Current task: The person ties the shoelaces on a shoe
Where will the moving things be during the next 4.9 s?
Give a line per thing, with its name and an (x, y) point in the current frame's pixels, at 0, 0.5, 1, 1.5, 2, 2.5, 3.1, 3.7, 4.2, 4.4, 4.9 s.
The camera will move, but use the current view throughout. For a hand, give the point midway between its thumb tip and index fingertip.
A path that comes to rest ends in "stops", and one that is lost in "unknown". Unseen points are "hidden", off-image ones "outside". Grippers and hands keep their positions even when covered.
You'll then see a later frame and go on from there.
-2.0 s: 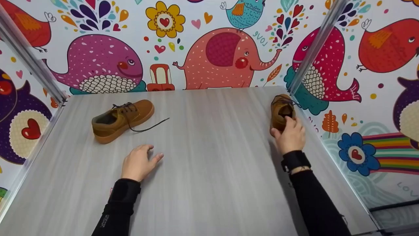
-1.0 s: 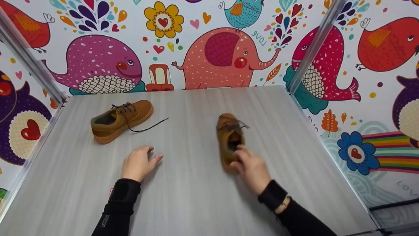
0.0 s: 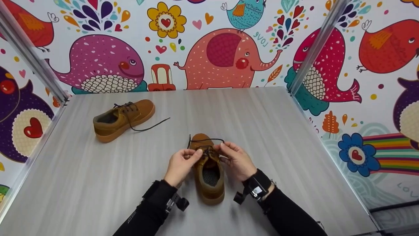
left hand: (198, 155) (200, 152) (215, 150) (209, 148) (210, 148) (209, 148) (208, 148) (209, 150) (178, 148) (166, 157) (166, 170)
right hand: (218, 148) (226, 146) (211, 136) (220, 146) (229, 152) (219, 162) (216, 158) (243, 143) (254, 146) (255, 150) (253, 155)

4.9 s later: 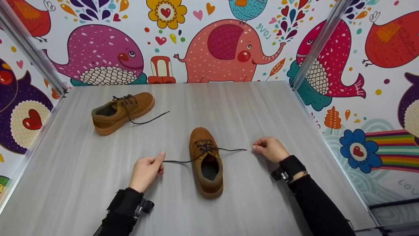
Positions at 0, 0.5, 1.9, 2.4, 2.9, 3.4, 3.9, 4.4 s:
left hand: (165, 164) (194, 156) (199, 156) (192, 158) (190, 152) (204, 143) (210, 142) (208, 145)
right hand: (253, 149) (233, 147) (220, 156) (226, 155) (227, 153) stops

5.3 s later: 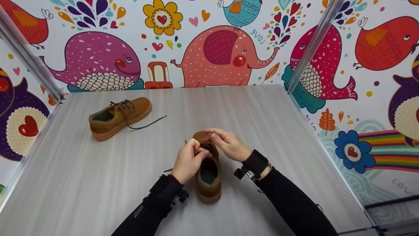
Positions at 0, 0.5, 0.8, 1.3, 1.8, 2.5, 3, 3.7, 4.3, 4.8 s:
left hand: (202, 155) (204, 153) (205, 153) (197, 145) (195, 148) (229, 180) (211, 152) (209, 150) stops
right hand: (206, 138) (212, 150) (212, 150) (212, 151) (215, 151) (214, 144) (213, 144) (219, 165) (218, 147) (211, 147)

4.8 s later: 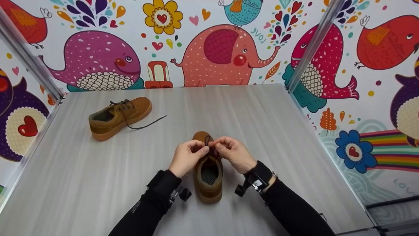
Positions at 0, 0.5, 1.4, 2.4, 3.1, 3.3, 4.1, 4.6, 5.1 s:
left hand: (207, 150) (207, 149) (207, 150) (205, 150) (204, 150) (203, 150) (204, 154) (203, 153) (197, 154)
right hand: (212, 147) (212, 146) (210, 156) (207, 154) (209, 156) (210, 156) (215, 146) (215, 146) (224, 151)

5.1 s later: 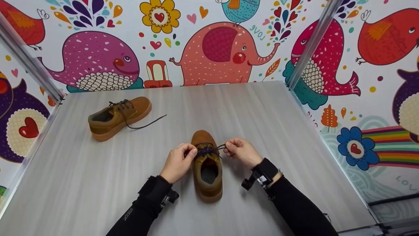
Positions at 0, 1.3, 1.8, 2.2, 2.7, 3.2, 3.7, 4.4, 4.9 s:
brown lace-up shoe: (208, 166) (207, 166) (207, 165) (207, 166) (207, 166) (207, 166) (206, 166) (248, 111) (255, 98)
left hand: (196, 154) (191, 152) (197, 153) (194, 154) (191, 154) (189, 154) stops
right hand: (224, 149) (227, 148) (224, 149) (232, 148) (232, 150) (214, 168) (212, 196) (250, 126) (260, 109)

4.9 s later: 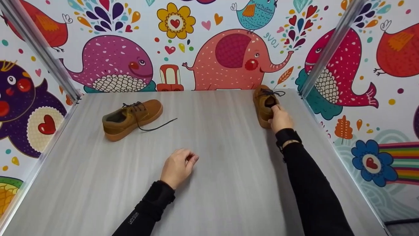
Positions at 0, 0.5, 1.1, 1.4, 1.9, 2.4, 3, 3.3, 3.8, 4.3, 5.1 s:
brown lace-up shoe: (132, 119) (132, 119) (132, 119) (132, 119) (132, 119) (132, 119) (133, 117) (134, 121) (179, 134) (209, 151) (217, 171)
left hand: (196, 161) (196, 162) (196, 162) (196, 162) (168, 146) (117, 132) (114, 129) (121, 134) (164, 146) (206, 177) (228, 203)
right hand: (270, 117) (268, 117) (269, 133) (269, 139) (266, 142) (264, 143) (265, 144) stops

